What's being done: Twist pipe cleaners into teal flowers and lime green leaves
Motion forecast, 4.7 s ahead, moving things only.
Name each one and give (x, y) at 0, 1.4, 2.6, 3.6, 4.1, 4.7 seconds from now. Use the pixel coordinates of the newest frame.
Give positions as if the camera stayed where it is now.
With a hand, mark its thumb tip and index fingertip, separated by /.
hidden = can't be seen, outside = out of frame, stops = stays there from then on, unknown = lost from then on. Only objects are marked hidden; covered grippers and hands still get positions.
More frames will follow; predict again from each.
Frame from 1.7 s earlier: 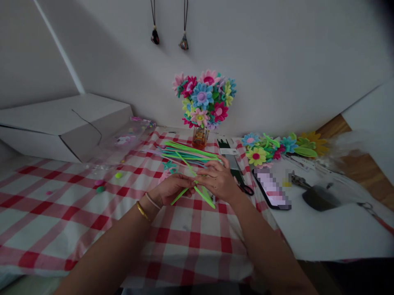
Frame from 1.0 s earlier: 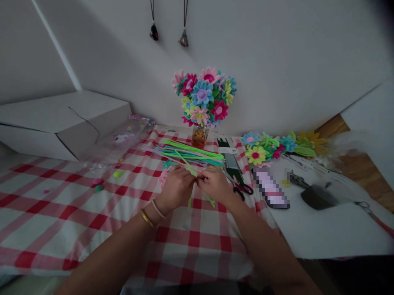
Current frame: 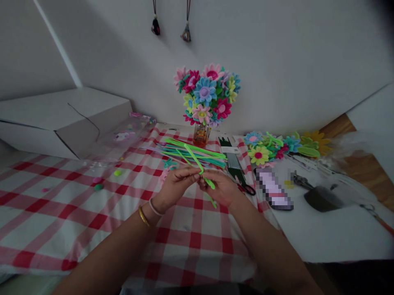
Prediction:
lime green pipe cleaner leaf: (203, 173) (191, 169) (192, 171) (194, 173) (195, 176) (200, 184)
left hand: (199, 178)/(202, 172) (191, 166)/(190, 164) (194, 171)/(194, 172) (196, 171)/(195, 179) (197, 176)/(196, 183) (202, 188)/(195, 198)
right hand: (203, 176)/(201, 174) (196, 180)/(194, 182) (198, 180)/(195, 184) (198, 179)/(195, 184) (199, 181)/(199, 191) (208, 173)/(202, 171)

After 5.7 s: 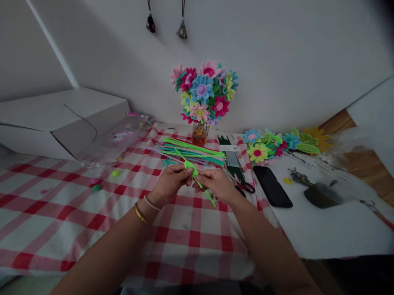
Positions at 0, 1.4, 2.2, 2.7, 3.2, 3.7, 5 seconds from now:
right hand: (197, 176)/(195, 183) (201, 177)/(203, 186) (201, 178)/(202, 187) (200, 178)/(201, 186) (203, 178)/(203, 185) stops

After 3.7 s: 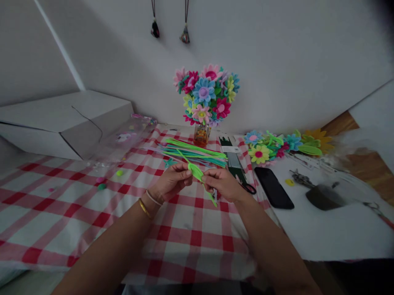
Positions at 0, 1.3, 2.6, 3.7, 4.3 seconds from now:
lime green pipe cleaner leaf: (196, 172) (196, 173) (194, 177) (198, 176) (191, 178)
left hand: (192, 173)/(192, 170) (196, 174)/(193, 174) (198, 179)/(197, 180) (195, 183)/(200, 182) (198, 181)/(200, 182)
right hand: (204, 178)/(205, 185) (204, 180)/(206, 187) (202, 182)/(198, 179) (200, 180)/(203, 184) (200, 179)/(200, 184)

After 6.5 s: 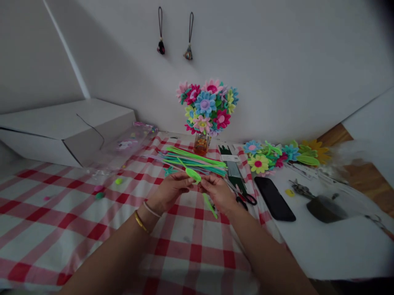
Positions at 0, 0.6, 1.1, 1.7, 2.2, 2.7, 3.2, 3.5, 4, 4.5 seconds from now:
lime green pipe cleaner leaf: (193, 175) (193, 170) (205, 179) (209, 177) (208, 186) (210, 177) (207, 177) stops
left hand: (193, 178)/(194, 178) (198, 183)/(199, 183) (203, 192)/(203, 195) (203, 191)/(205, 192) (205, 193)/(206, 195) (202, 189)/(202, 190) stops
right hand: (201, 181)/(199, 181) (196, 188)/(198, 186) (202, 184)/(201, 185) (204, 182)/(203, 182) (210, 177)/(210, 182) (204, 184)/(204, 183) (204, 185)/(203, 183) (204, 185)/(203, 182) (204, 186)/(203, 184) (207, 179)/(206, 182)

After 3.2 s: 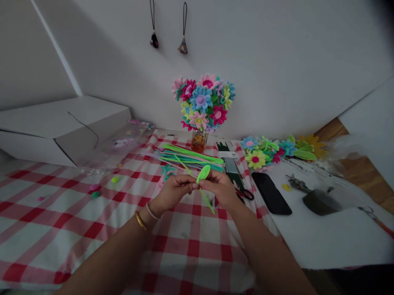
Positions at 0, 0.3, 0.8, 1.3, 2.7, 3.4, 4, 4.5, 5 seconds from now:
lime green pipe cleaner leaf: (204, 174) (203, 175) (205, 177) (203, 176) (198, 167) (188, 171) (186, 172) (164, 158) (159, 164)
long lime green pipe cleaner: (199, 188) (199, 188) (199, 188) (199, 188) (199, 188) (199, 188) (199, 188) (196, 182) (198, 163)
left hand: (199, 187)/(200, 186) (198, 186)/(198, 182) (198, 187)/(198, 185) (198, 186)/(199, 184) (195, 182)/(195, 187) (194, 184)/(193, 180) (193, 185)/(193, 181) (174, 166)/(172, 167) (163, 169)/(159, 172)
right hand: (201, 182)/(199, 179) (200, 182)/(200, 179) (201, 183)/(200, 180) (204, 176)/(203, 179) (206, 174)/(202, 173) (197, 187)/(194, 188) (198, 183)/(198, 188) (200, 190)/(202, 190) (207, 181)/(206, 184)

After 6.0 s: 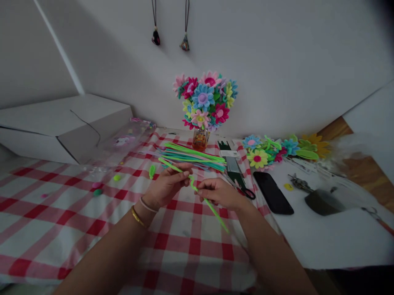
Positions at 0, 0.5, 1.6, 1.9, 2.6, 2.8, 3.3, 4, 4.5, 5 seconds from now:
long lime green pipe cleaner: (193, 182) (199, 175) (204, 180) (203, 180) (203, 186) (200, 190) (198, 185) (199, 178) (196, 191) (197, 193)
left hand: (190, 175)/(193, 168) (170, 160)/(188, 168) (198, 192)/(197, 193) (197, 191)/(196, 190) (198, 188)/(203, 191) (201, 188)/(206, 189) (198, 183)/(200, 186) (197, 179)/(197, 184) (200, 188)/(203, 186) (201, 185)/(201, 186)
right hand: (199, 193)/(198, 195) (203, 187)/(204, 188) (214, 169)/(215, 168) (215, 169)/(215, 168) (212, 174)/(211, 174) (207, 179)/(206, 179) (208, 182)/(202, 176) (206, 176)/(202, 173) (205, 181)/(201, 178) (205, 180)/(205, 181)

